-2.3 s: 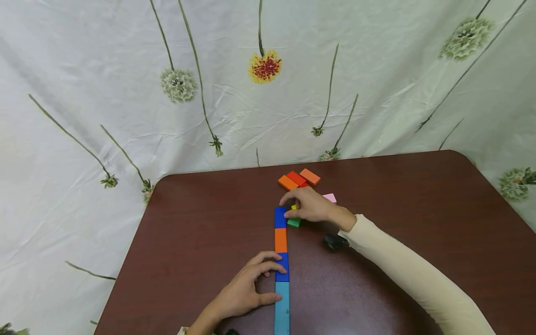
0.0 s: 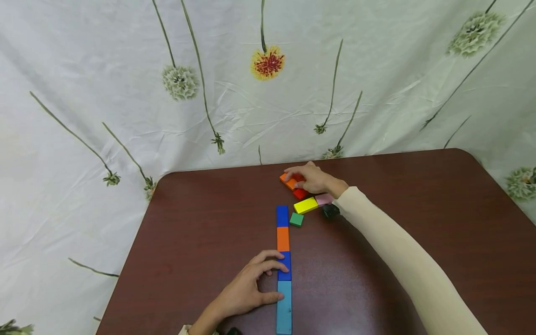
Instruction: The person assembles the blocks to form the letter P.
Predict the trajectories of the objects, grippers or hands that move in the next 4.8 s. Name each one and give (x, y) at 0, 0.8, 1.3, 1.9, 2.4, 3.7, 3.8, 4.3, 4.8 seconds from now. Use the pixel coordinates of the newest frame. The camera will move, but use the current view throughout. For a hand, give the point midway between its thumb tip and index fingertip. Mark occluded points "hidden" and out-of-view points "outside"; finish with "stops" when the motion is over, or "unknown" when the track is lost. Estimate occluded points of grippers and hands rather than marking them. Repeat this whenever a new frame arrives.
bright orange block: (288, 181) (284, 187) (284, 193) (283, 196) stops
right hand: (279, 183) (273, 188) (270, 195) (271, 196) (270, 198) (273, 195) (275, 193) (288, 184) (289, 181)

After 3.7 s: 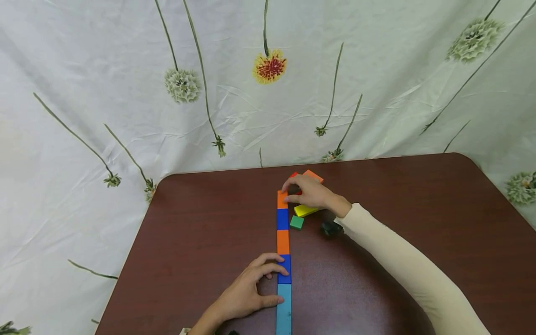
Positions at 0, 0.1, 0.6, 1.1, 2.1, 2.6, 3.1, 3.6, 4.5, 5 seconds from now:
red block: (295, 175) (295, 175) (295, 175) (298, 180) (301, 186) (302, 190) (300, 190) stops
right hand: (273, 196) (275, 194) (288, 186) (289, 183) (291, 187) (292, 191) stops

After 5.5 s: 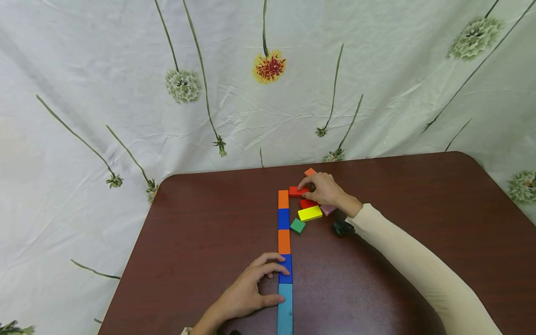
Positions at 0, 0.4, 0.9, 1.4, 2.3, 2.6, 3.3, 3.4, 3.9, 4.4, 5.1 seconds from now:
salmon orange block: (310, 172) (310, 172) (310, 172) (314, 175) (319, 181) (320, 182) (323, 187) (323, 187) (323, 190) stops
right hand: (289, 193) (290, 191) (296, 183) (302, 181) (311, 183) (309, 184) (313, 189) (313, 190) (313, 193) (313, 196) (305, 190)

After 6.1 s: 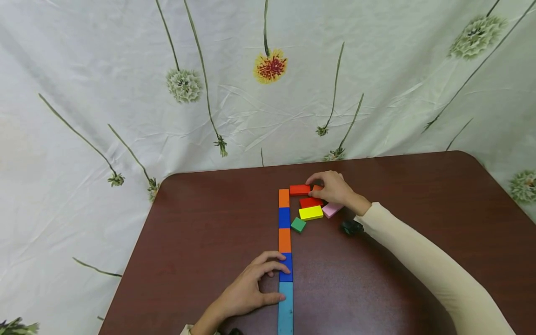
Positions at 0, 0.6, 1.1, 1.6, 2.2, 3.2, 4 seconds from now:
right hand: (297, 189) (301, 188) (306, 189) (305, 190) (304, 189) (319, 205) (319, 209)

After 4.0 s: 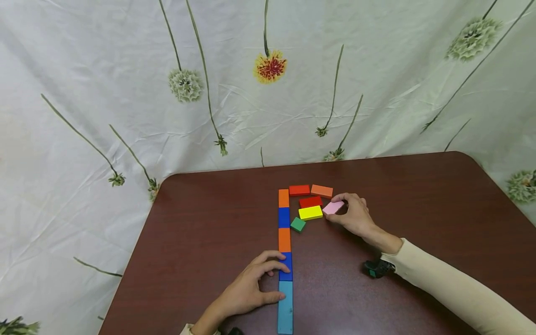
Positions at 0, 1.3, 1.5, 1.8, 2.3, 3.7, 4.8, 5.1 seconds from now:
right hand: (319, 209) (325, 209) (326, 209) stops

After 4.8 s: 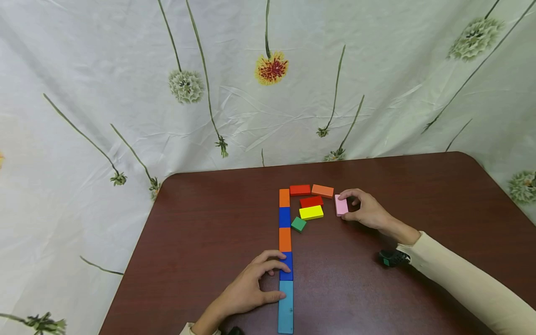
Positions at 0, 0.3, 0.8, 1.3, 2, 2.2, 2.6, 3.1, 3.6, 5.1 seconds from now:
right hand: (330, 208) (330, 208) (330, 208) (330, 209) (329, 209) (329, 209) (329, 209) (329, 206) (321, 204) (302, 214)

